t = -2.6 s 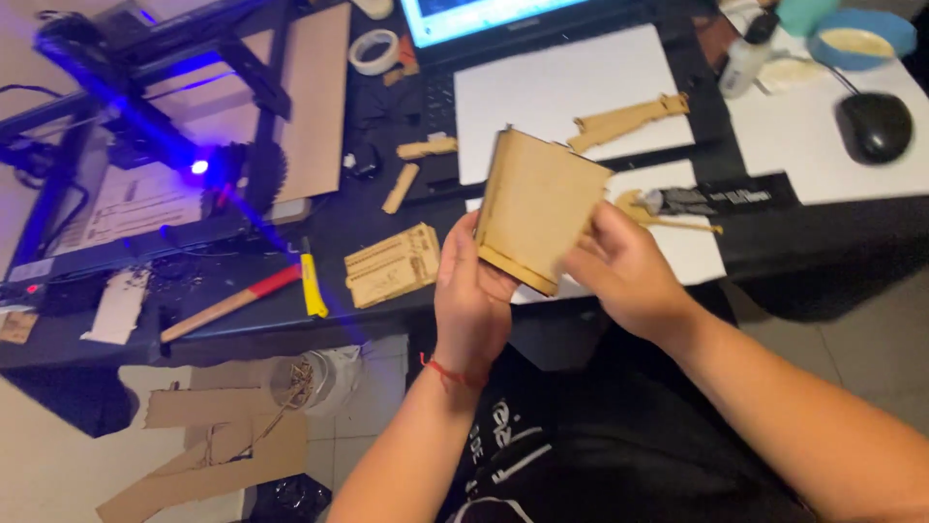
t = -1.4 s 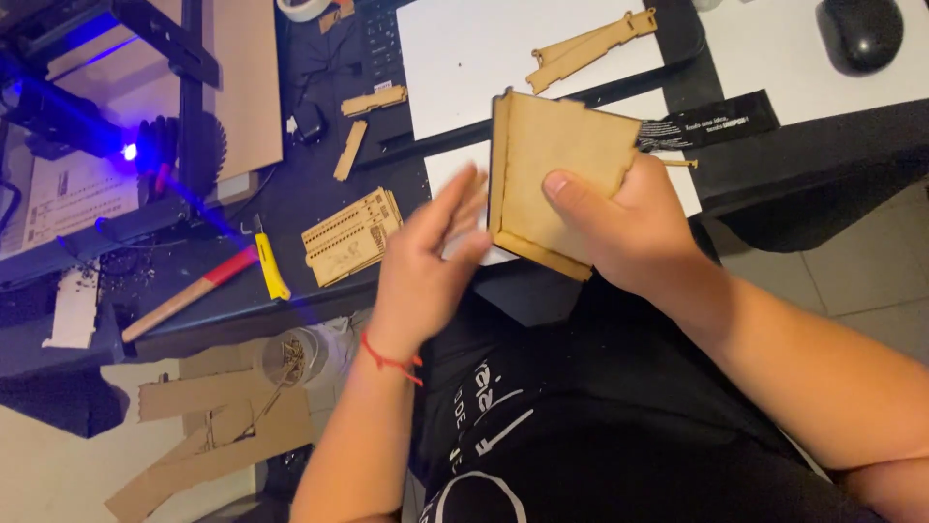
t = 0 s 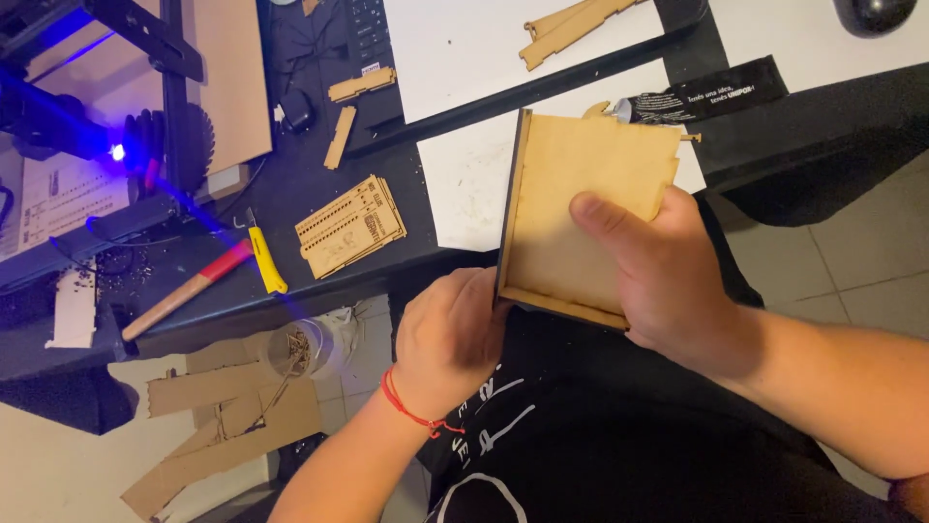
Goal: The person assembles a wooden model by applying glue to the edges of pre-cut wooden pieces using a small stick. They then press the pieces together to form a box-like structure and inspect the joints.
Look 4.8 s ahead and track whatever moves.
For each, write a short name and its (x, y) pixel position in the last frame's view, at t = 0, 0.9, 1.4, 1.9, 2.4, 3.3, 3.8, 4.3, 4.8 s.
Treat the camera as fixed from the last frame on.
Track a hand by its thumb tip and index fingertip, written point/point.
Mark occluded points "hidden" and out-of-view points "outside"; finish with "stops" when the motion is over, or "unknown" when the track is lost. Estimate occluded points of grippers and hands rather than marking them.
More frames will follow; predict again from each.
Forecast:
partly assembled wooden box: (586, 218) (492, 198) (514, 229) (522, 240) (535, 219) (543, 247) (546, 254) (504, 254) (501, 178)
left hand: (510, 291)/(501, 277) (450, 214)/(427, 151) (469, 195)/(466, 125) (471, 210)/(478, 203) (506, 247)/(499, 213) (592, 363)/(504, 163) (588, 375)/(505, 199) (472, 395)/(398, 232) (436, 349)/(444, 368)
right hand: (575, 191)/(585, 199) (605, 221)/(581, 237) (506, 207)/(506, 118) (524, 202)/(515, 177) (548, 208)/(542, 154) (544, 322)/(582, 120) (552, 327)/(561, 145) (523, 234)/(526, 236) (502, 171)/(487, 174)

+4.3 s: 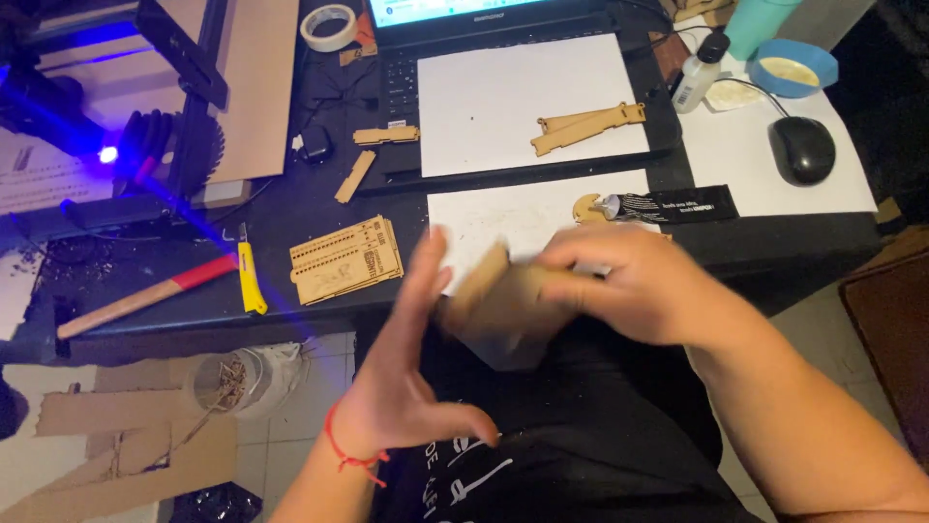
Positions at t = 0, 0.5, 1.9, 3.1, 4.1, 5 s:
partly assembled wooden box: (511, 302) (504, 238) (516, 238) stops
left hand: (486, 424)/(442, 263) (407, 393)/(411, 415) (442, 362)/(433, 380) (509, 340)/(509, 349) (500, 346)/(496, 347) (349, 304)/(337, 234)
right hand: (543, 284)/(541, 287) (512, 232)/(497, 232) (581, 346)/(602, 357) (521, 331)/(521, 326) (528, 322)/(525, 325) (636, 368)/(624, 362)

